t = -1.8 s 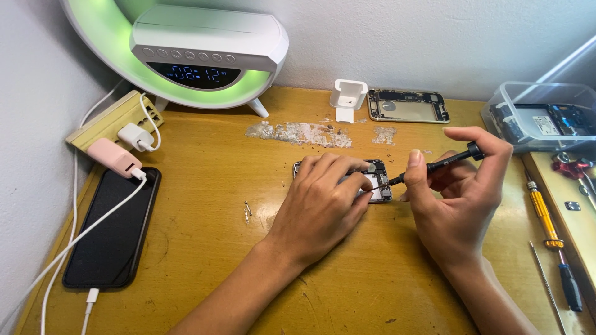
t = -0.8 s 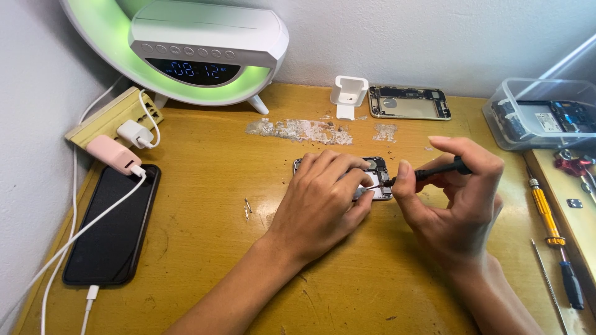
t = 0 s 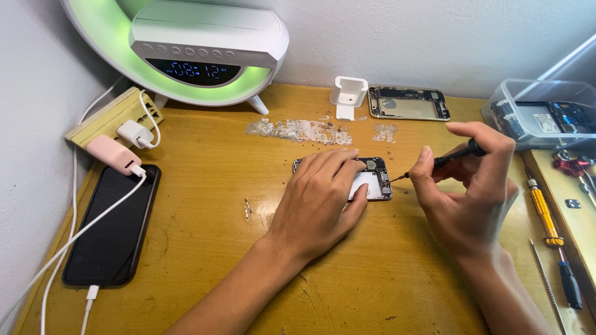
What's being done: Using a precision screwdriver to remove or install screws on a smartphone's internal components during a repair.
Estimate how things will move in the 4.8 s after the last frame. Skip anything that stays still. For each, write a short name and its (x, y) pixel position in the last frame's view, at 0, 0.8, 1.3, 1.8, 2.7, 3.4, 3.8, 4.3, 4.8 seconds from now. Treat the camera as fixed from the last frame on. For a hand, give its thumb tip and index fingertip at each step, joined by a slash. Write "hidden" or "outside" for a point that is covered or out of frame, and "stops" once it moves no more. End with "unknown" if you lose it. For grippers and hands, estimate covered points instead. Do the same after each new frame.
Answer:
left hand: (365, 190)/(362, 169) (363, 190)/(360, 171) (369, 193)/(367, 184) (370, 195)/(367, 185) (367, 195)/(366, 181) (367, 195)/(366, 180) (368, 195)/(368, 179) (373, 196)/(372, 187) (370, 195)/(366, 190)
right hand: (424, 150)/(457, 129) (424, 151)/(453, 131) (416, 150)/(455, 133) (417, 150)/(455, 133) (416, 155)/(441, 138) (415, 155)/(440, 138) (416, 156)/(441, 138) (417, 152)/(450, 132) (419, 152)/(454, 132)

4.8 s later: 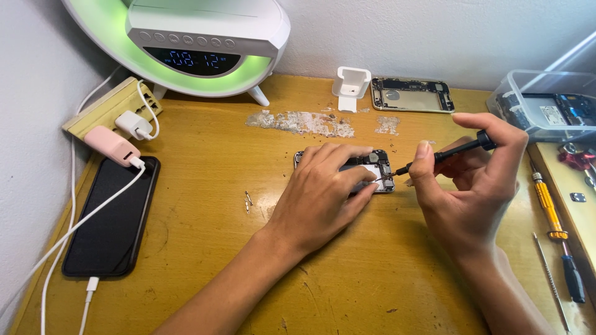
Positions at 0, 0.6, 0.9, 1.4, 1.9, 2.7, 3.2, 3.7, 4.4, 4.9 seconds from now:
left hand: (373, 188)/(368, 182) (371, 188)/(368, 186) (369, 187)/(368, 186) (372, 186)/(373, 185) (371, 187)/(374, 186) (374, 191)/(371, 174) (374, 191)/(369, 177) (375, 194)/(372, 174) (376, 191)/(375, 180) (377, 191)/(379, 177)
right hand: (424, 144)/(460, 124) (417, 147)/(456, 126) (414, 149)/(455, 125) (412, 151)/(465, 108) (405, 154)/(453, 118) (426, 140)/(457, 114) (424, 140)/(455, 116) stops

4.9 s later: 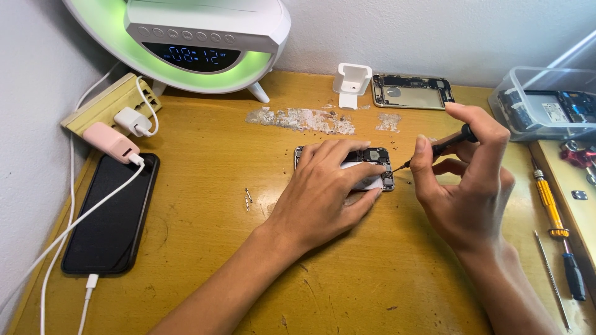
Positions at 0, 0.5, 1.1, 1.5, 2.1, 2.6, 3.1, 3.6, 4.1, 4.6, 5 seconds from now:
black precision screwdriver: (437, 149) (437, 149) (438, 151) (430, 159) (431, 159) (431, 159) (434, 156) (438, 151) stops
left hand: (378, 188)/(380, 175) (377, 189)/(380, 175) (377, 187)/(379, 174) (375, 187)/(370, 185) (375, 186)/(370, 185) (375, 185)/(369, 185) (380, 188)/(375, 177) stops
right hand: (423, 138)/(456, 112) (425, 138)/(457, 112) (422, 140)/(460, 114) (413, 149)/(455, 121) (413, 150)/(457, 123) (412, 151)/(456, 123) (417, 147)/(458, 120) (428, 136)/(459, 113) (427, 136)/(454, 113) (425, 136)/(456, 113) (420, 142)/(458, 117)

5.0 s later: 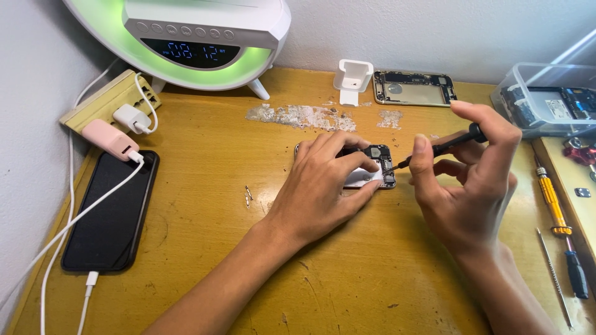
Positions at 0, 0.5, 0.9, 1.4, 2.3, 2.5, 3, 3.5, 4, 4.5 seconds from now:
right hand: (421, 138)/(461, 113) (416, 142)/(462, 118) (415, 143)/(460, 118) (416, 143)/(458, 117) (416, 144)/(461, 118) (416, 144)/(461, 118) (426, 136)/(459, 111) (424, 134)/(454, 112) (416, 134)/(447, 111) (401, 142)/(438, 109)

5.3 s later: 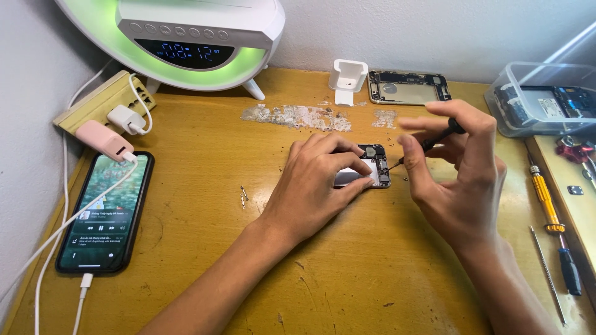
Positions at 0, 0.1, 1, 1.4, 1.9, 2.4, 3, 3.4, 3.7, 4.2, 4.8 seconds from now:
black precision screwdriver: (427, 144) (426, 146) (425, 143) (425, 143) (450, 125) (440, 128) (445, 129) (436, 140) stops
left hand: (371, 184)/(367, 177) (371, 183)/(367, 176) (372, 184)/(369, 177) (372, 184)/(369, 176) (371, 183)/(367, 178) (371, 183)/(367, 178) (371, 178)/(367, 169) (369, 171)/(364, 159) (369, 170)/(363, 162) (367, 170)/(363, 163) (363, 170)/(363, 168)
right hand: (403, 137)/(436, 109) (395, 142)/(433, 113) (411, 148)/(434, 108) (415, 149)/(432, 105) (431, 120)/(470, 105) (423, 126)/(458, 108) (429, 123)/(472, 102) (429, 128)/(469, 104) (424, 129)/(464, 106) (422, 130)/(461, 106) (427, 130)/(467, 106)

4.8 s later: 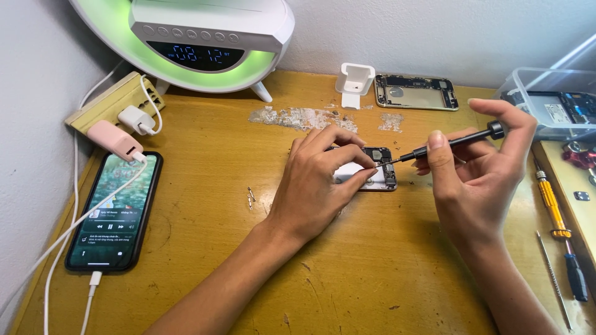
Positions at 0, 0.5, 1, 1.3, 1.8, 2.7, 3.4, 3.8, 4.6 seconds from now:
right hand: (434, 135)/(475, 112) (428, 136)/(470, 112) (427, 136)/(469, 112) (429, 137)/(468, 112) (431, 135)/(471, 111) (428, 137)/(458, 115) stops

